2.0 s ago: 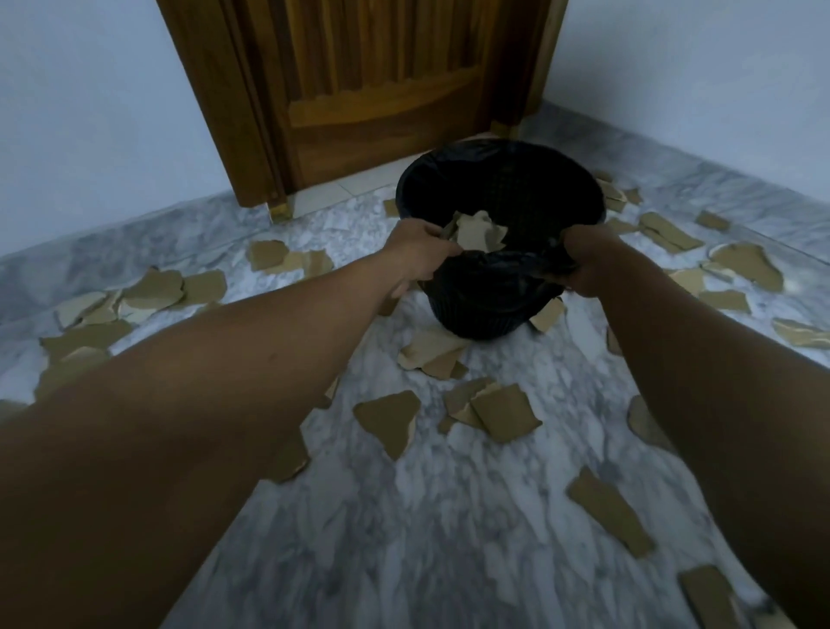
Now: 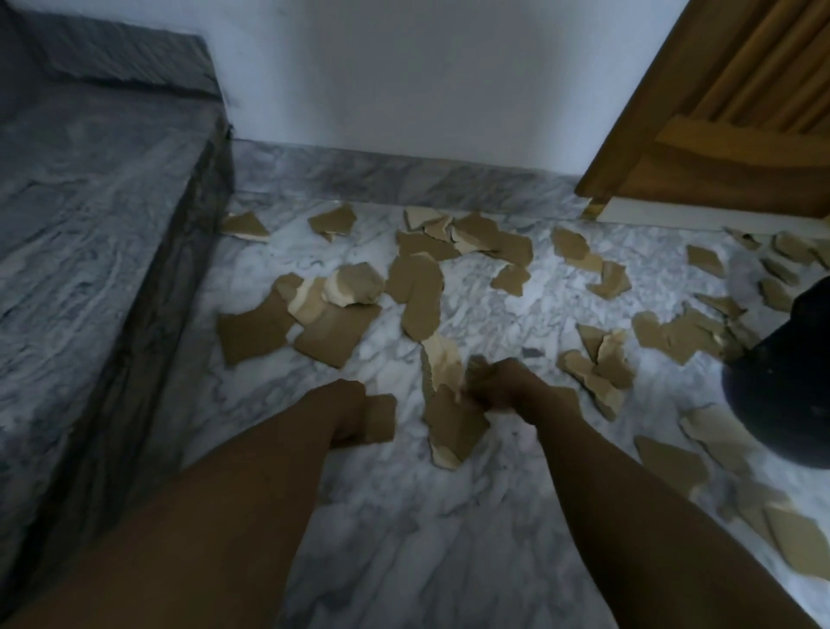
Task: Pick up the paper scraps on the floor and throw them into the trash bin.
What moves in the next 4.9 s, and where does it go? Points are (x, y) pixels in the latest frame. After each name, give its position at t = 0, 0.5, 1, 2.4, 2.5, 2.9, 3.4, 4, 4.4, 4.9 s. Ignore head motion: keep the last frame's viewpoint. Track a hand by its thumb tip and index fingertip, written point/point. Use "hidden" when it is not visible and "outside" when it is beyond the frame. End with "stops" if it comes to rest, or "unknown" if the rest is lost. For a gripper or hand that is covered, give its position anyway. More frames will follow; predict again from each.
bunch of brown cardboard scraps: (372, 419) (346, 368) (351, 341) (344, 332) (348, 329) (352, 345) (351, 348) (268, 348) (297, 342) (319, 341)
bunch of brown and cream cardboard scraps: hidden (445, 420) (434, 395) (469, 383) (470, 385) (409, 338) (406, 353) (379, 373) (379, 374) (430, 354)
left hand: (365, 421)/(353, 399) (354, 365)/(331, 356) (355, 352)/(333, 315) (350, 340)/(334, 327) (350, 336)/(340, 330) (361, 347)/(330, 323) (363, 355)/(331, 324) (278, 365)/(244, 303) (290, 364)/(289, 317) (343, 363)/(308, 324)

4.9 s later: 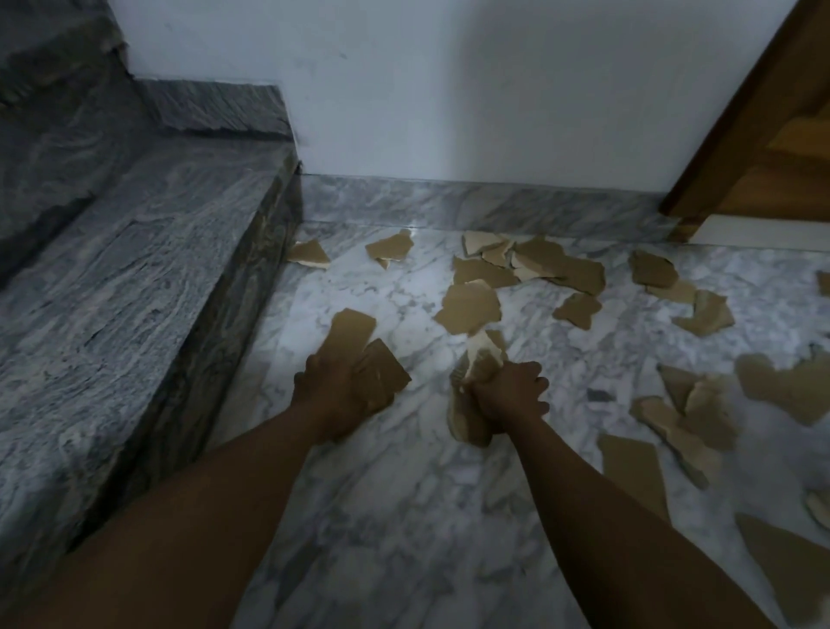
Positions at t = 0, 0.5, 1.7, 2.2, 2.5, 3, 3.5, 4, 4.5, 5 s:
bunch of brown cardboard scraps: (361, 370) (366, 357) (341, 279) (374, 320) (373, 316) (371, 315) (372, 309) (371, 310) (379, 313) (399, 375)
bunch of brown and cream cardboard scraps: (477, 389) (477, 390) (461, 324) (455, 317) (444, 311) (444, 302) (408, 265) (407, 275) (444, 322) (470, 407)
left hand: (382, 394)/(352, 351) (381, 373)/(330, 328) (358, 286)/(322, 248) (392, 320)/(362, 307) (392, 315)/(351, 295) (389, 317)/(347, 304) (389, 306)/(344, 289) (390, 310)/(343, 291) (393, 313)/(349, 293) (419, 398)/(379, 333)
right hand: (463, 379)/(502, 372) (456, 378)/(498, 362) (458, 308)/(490, 313) (448, 301)/(481, 305) (441, 293)/(470, 290) (418, 290)/(457, 281) (403, 263)/(399, 236) (387, 279)/(389, 261) (426, 303)/(436, 291) (459, 378)/(475, 370)

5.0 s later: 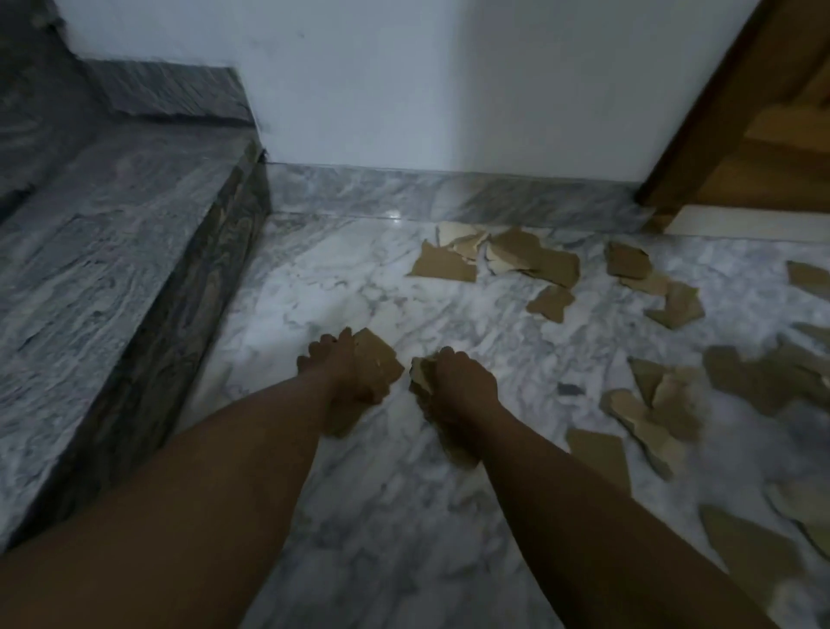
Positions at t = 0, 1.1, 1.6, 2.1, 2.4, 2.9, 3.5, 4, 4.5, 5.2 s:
bunch of brown cardboard scraps: (367, 374) outside hidden hidden hidden hidden hidden hidden hidden hidden
bunch of brown and cream cardboard scraps: (438, 406) outside hidden hidden hidden hidden hidden hidden hidden hidden
bunch of flat brown cardboard scraps: (444, 263) (444, 263) (444, 263) (444, 263) (444, 263) (444, 263) (485, 282) (487, 305) (477, 264) (526, 357)
bunch of torn brown cardboard pieces: (600, 458) (600, 458) (600, 458) (600, 458) (600, 458) (597, 476) (553, 390) (535, 364) (518, 370) (589, 329)
left hand: (387, 397)/(347, 330) outside outside outside outside (592, 342)/(586, 321) (502, 317)/(502, 298) (478, 315)/(474, 283) (477, 269)/(465, 240) (509, 355)/(524, 344)
right hand: (426, 376)/(443, 368) outside outside outside outside (593, 449)/(625, 434) (541, 379)/(564, 377) (534, 346)/(550, 344) (521, 353)/(532, 350) (596, 310)/(595, 329)

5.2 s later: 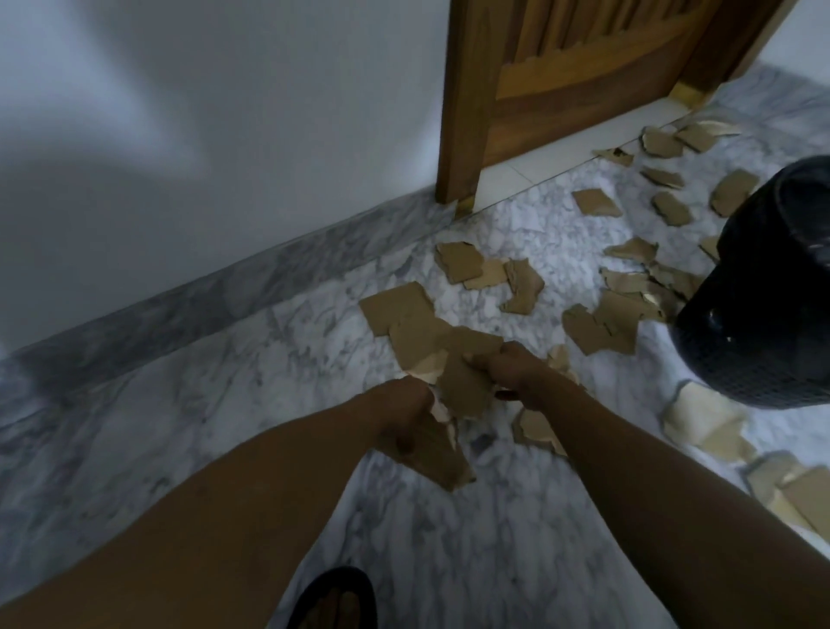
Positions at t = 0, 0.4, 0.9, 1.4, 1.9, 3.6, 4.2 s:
bunch of flat brown cardboard scraps: (428, 447) (404, 441) (431, 444) (413, 375) (422, 315) (619, 416) outside
bunch of torn brown cardboard pieces: (467, 370) (425, 357) (440, 353) (456, 348) (552, 410) (679, 515) outside
left hand: (410, 447)/(417, 419) (383, 434)/(395, 369) (426, 446)/(417, 385) (409, 377)/(394, 349) (423, 316)/(379, 284) (599, 410)/(574, 368) outside
right hand: (465, 352)/(473, 366) (425, 341)/(432, 330) unknown

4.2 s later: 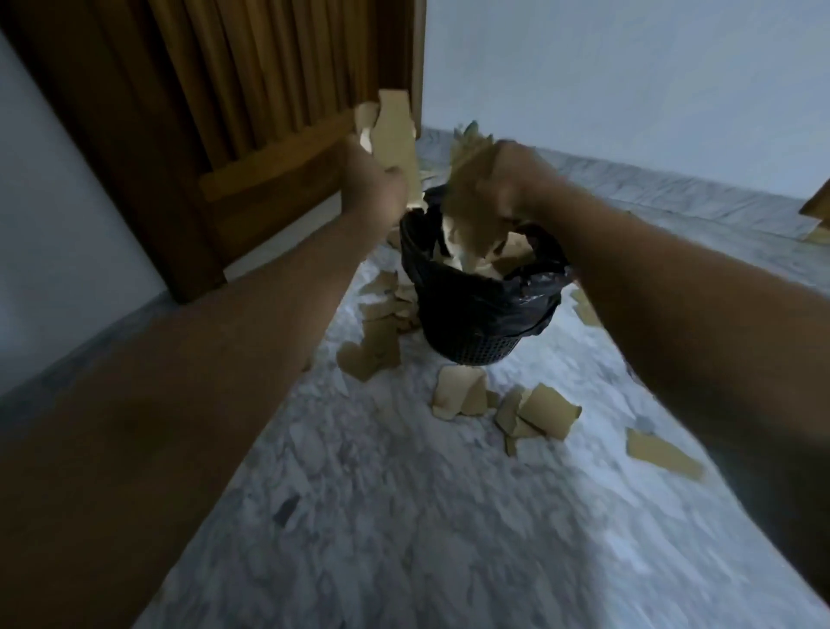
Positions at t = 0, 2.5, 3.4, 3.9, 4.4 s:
bunch of pale cream cardboard scraps: (462, 392) (445, 384) (460, 422) (453, 428) (528, 417)
bunch of tan cardboard scraps: (537, 412) (537, 447) (520, 461) (517, 459) (623, 461)
left hand: (386, 171)/(357, 137) (457, 379)/(431, 387) (461, 422)/(453, 389) (458, 426)/(439, 394) (526, 414)/(520, 395)
right hand: (474, 182)/(480, 186) (539, 416)/(543, 402) (508, 443)/(529, 450) (503, 439)/(530, 445) (617, 444)/(627, 453)

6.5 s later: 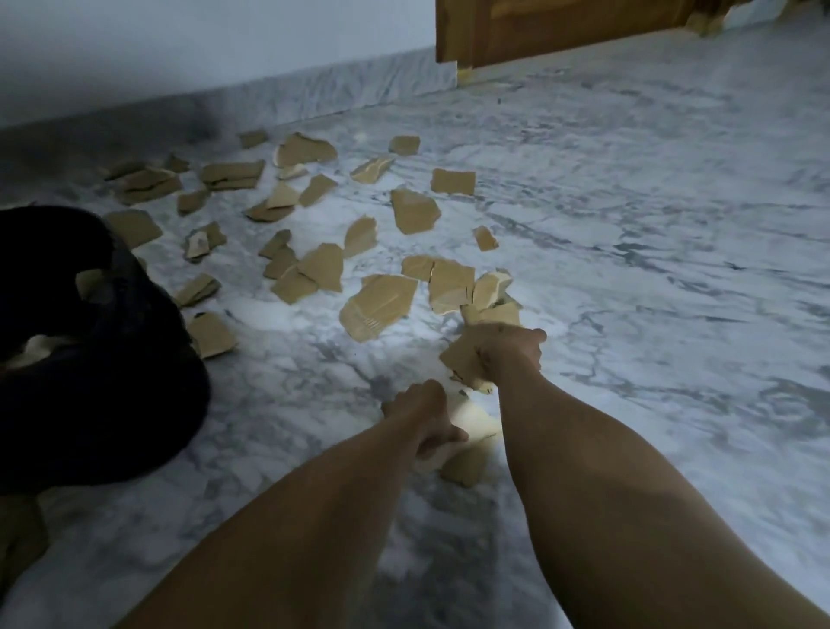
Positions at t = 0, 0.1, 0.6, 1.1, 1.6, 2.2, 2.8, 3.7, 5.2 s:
black trash bin with liner: (88, 348) (88, 348) (88, 348) (88, 348) (88, 348) (88, 348) (88, 348) outside outside
bunch of pale cream cardboard scraps: (464, 437) (434, 452) (304, 520) (320, 483) (323, 477) (214, 418) outside outside outside
bunch of tan cardboard scraps: (473, 357) (466, 362) (431, 413) (426, 390) (408, 394) (410, 467) (20, 160) outside hidden
left hand: (468, 434)/(436, 401) (446, 446)/(410, 410) (328, 495)/(299, 465) (340, 467)/(311, 439) (340, 460)/(311, 431) (268, 385)/(256, 353) outside outside outside
right hand: (482, 333)/(510, 337) (479, 335)/(508, 339) (436, 398)/(467, 391) (416, 405)/(434, 382) (402, 410)/(417, 367) (401, 486)/(425, 436) outside/(49, 138) outside unknown

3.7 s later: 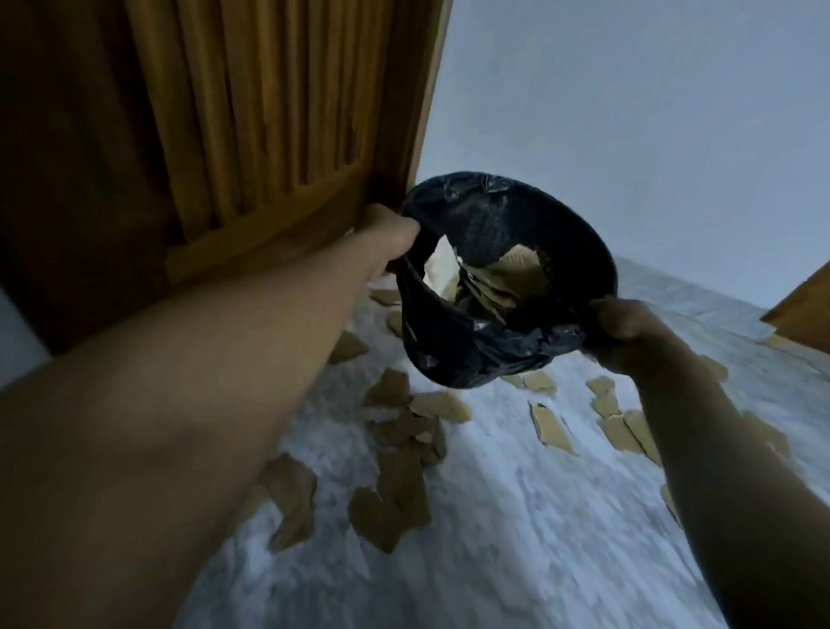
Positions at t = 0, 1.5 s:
left hand: (411, 227)/(402, 226) (432, 308)/(429, 312)

